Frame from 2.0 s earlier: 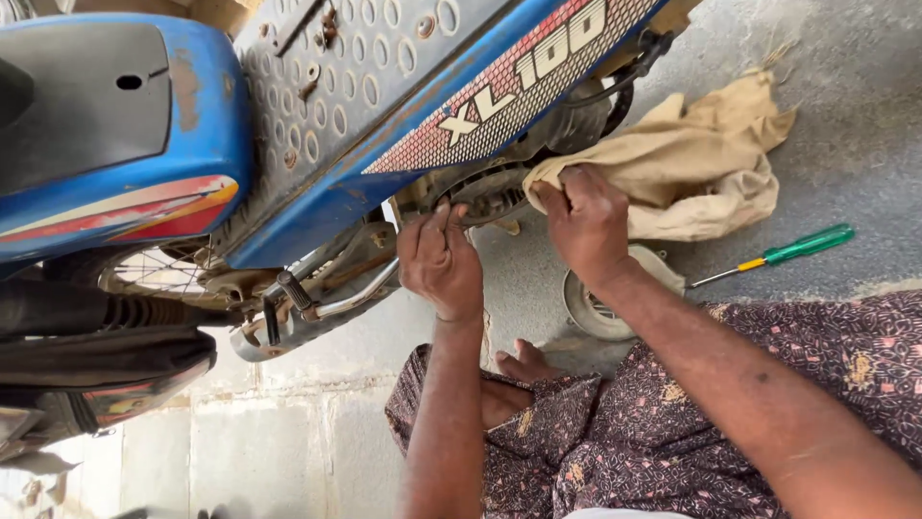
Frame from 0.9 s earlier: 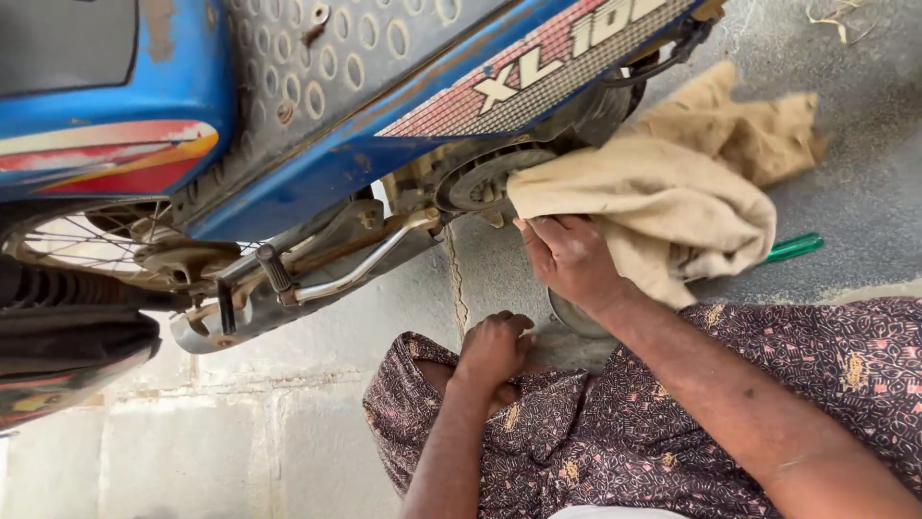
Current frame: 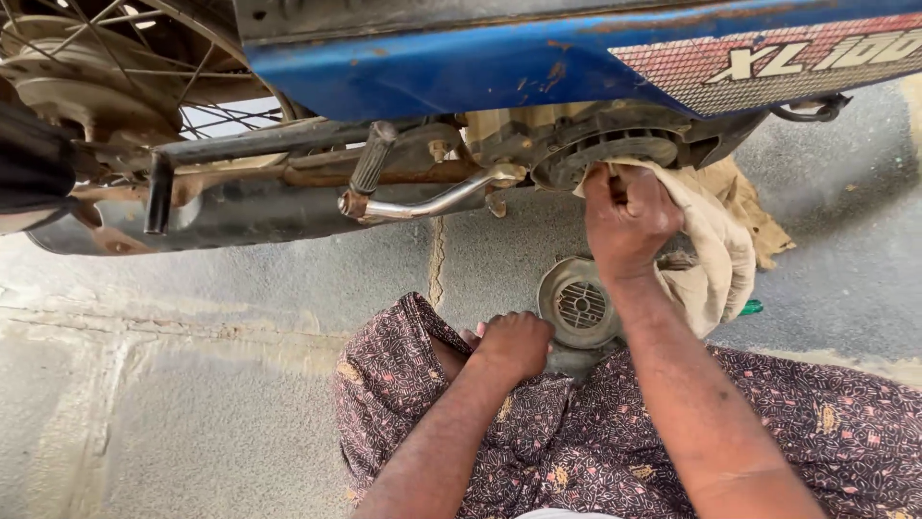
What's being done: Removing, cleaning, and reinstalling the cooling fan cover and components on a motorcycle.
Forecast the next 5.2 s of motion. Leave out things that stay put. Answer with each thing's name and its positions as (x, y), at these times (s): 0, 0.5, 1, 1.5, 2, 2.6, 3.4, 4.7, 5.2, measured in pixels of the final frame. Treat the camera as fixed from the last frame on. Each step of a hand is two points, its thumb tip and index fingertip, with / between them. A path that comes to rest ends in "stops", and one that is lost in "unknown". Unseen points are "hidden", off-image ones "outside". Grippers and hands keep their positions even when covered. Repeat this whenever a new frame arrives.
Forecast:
beige cleaning cloth: (712, 238) (745, 234) (717, 189) (603, 216) (663, 215) (664, 280) (691, 240) (690, 224) (665, 208)
left hand: (545, 352)/(540, 344) (542, 354)/(536, 342) (542, 361)/(534, 347) (536, 364)/(532, 353) (550, 358)/(540, 346) (568, 323)/(571, 310) (569, 304)/(576, 293) (573, 379)/(565, 360) (571, 378)/(564, 353)
right hand: (603, 165)/(615, 173) (635, 207)/(641, 208) (561, 167)/(573, 144) (609, 153)/(621, 145) (704, 172)/(718, 158) (640, 341)/(616, 321) (641, 253)/(640, 243) (617, 244)/(632, 229) (659, 256)/(666, 244)

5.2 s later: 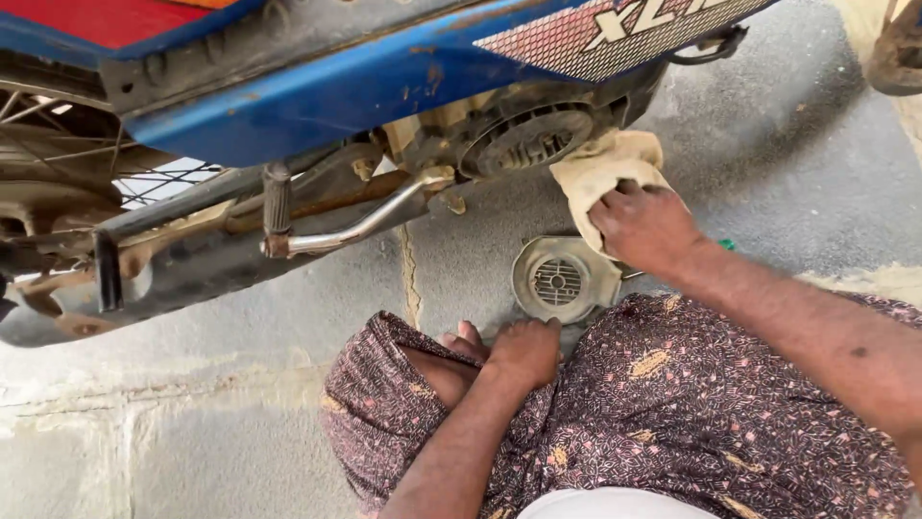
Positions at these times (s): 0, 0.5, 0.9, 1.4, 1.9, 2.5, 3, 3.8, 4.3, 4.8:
beige cleaning cloth: (605, 170) (603, 187) (596, 197) (576, 207) (600, 204) (600, 201) (602, 199) (613, 176) (634, 165) (599, 175)
right hand: (610, 219)/(615, 206) (514, 248)/(522, 222) (503, 238)/(515, 209) (463, 240)/(481, 211) (483, 237)/(504, 223) (489, 228)/(511, 203) (498, 249)/(518, 219) (514, 225)/(525, 185) (537, 189)/(522, 161) (545, 215)/(537, 206)

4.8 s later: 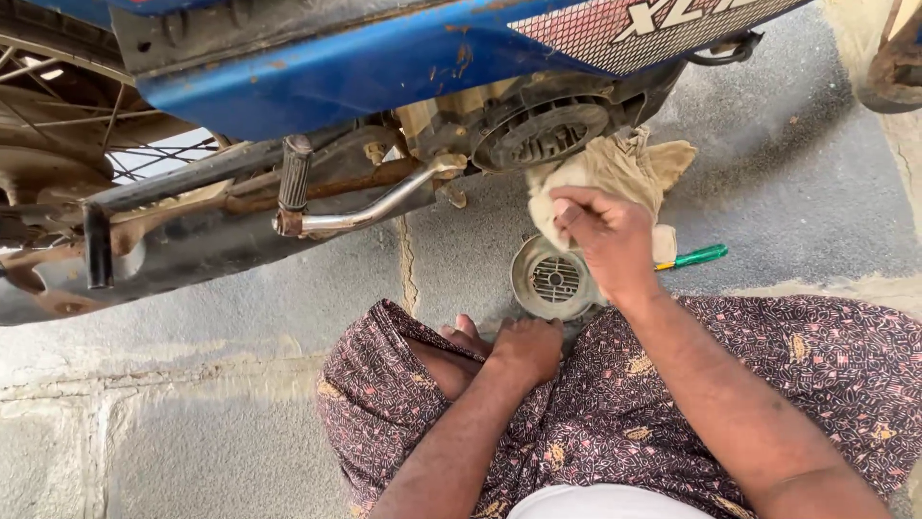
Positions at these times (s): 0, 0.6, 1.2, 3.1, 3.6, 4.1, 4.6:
beige cleaning cloth: (612, 173) (626, 215) (621, 220) hidden hidden hidden hidden
green-handled screwdriver: (677, 261) (677, 261) (677, 261) (677, 261) (681, 262) (692, 235) (588, 208)
left hand: (551, 357)/(548, 336) (563, 311)/(539, 277) (566, 310)/(566, 288) (602, 336)/(581, 329) (583, 327)/(571, 317) (585, 204)/(585, 202) (588, 184)/(593, 160)
right hand: (556, 211)/(548, 202) (595, 282)/(589, 270) (623, 294)/(607, 254) (841, 245)/(861, 227) (695, 272)/(691, 241) (702, 268)/(707, 245) (605, 244)/(610, 204)

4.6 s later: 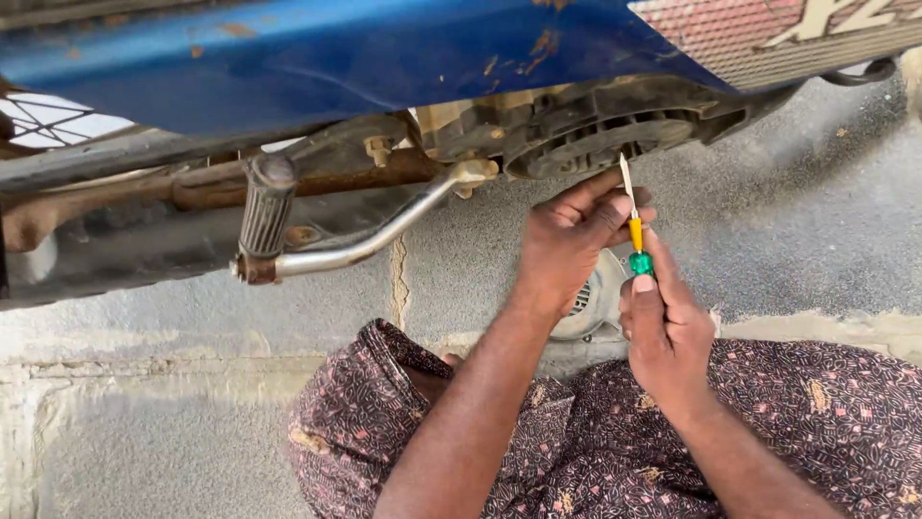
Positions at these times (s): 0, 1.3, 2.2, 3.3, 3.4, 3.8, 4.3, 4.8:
green-handled screwdriver: (640, 257) (621, 212) (606, 222) (673, 295) (674, 292) (685, 296) (686, 292) (678, 259)
left hand: (623, 205)/(630, 172) (606, 198)/(625, 192) (585, 223)/(608, 253) (630, 243)/(624, 188) (627, 239)/(625, 192) (627, 247)/(631, 216) (618, 243)/(628, 219) (617, 230)/(645, 232)
right hand: (639, 284)/(649, 233) (607, 262)/(629, 207) (601, 254)/(598, 210) (644, 284)/(659, 238) (647, 283)/(657, 240) (661, 271)/(661, 237) (659, 268)/(659, 240) (659, 262)/(672, 210)

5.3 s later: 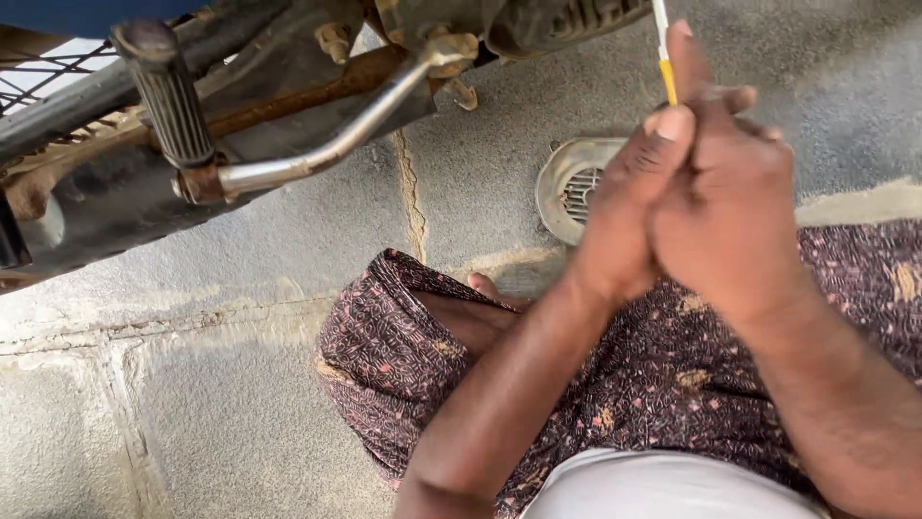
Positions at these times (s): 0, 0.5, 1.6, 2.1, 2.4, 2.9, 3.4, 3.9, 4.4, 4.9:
green-handled screwdriver: (671, 95) (684, 82) (610, 127) (591, 127) (592, 136) (565, 127) (561, 128) (569, 95) (607, 150) (793, 142)
left hand: (672, 139)/(722, 140) (746, 178)/(699, 109) (586, 87)/(574, 38) (569, 91)/(560, 47) (570, 95)/(576, 67) (554, 87)/(578, 76) (540, 132)/(602, 181) (576, 101)/(591, 144) (588, 103)/(602, 150) (575, 140)/(565, 146)
right hand: (670, 134)/(692, 46) (666, 105)/(676, 15) (612, 155)/(634, 77) (595, 161)/(628, 78) (593, 156)/(616, 84) (570, 174)/(595, 89) (556, 176)/(566, 107) (584, 155)/(580, 100) (613, 170)/(612, 102) (779, 165)/(792, 135)

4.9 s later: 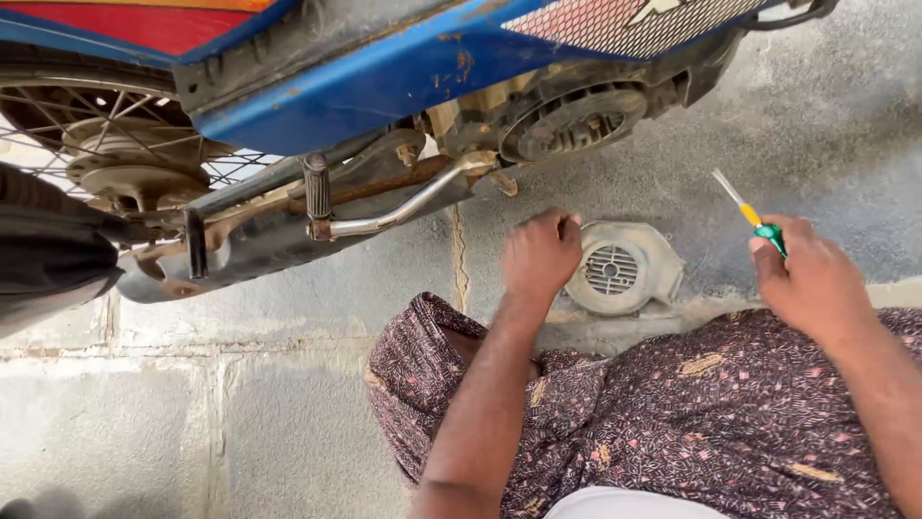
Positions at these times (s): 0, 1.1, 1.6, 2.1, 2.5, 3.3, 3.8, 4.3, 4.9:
green-handled screwdriver: (764, 229) (713, 247) (717, 252) (708, 253) (706, 254) (688, 261) (683, 228) stops
left hand: (575, 216)/(569, 220) (484, 170)/(459, 132) (474, 178)/(453, 136) (525, 201)/(451, 138) (529, 202)/(453, 141) (549, 249)/(548, 242) (550, 238)/(554, 219) (587, 263)/(599, 243) (580, 255)/(589, 242)
right hand: (751, 247)/(765, 223) (705, 261)/(725, 242) (711, 266)/(730, 245) (703, 266)/(721, 244) (701, 268)/(720, 247) (687, 269)/(696, 246) (674, 262)/(686, 244) stops

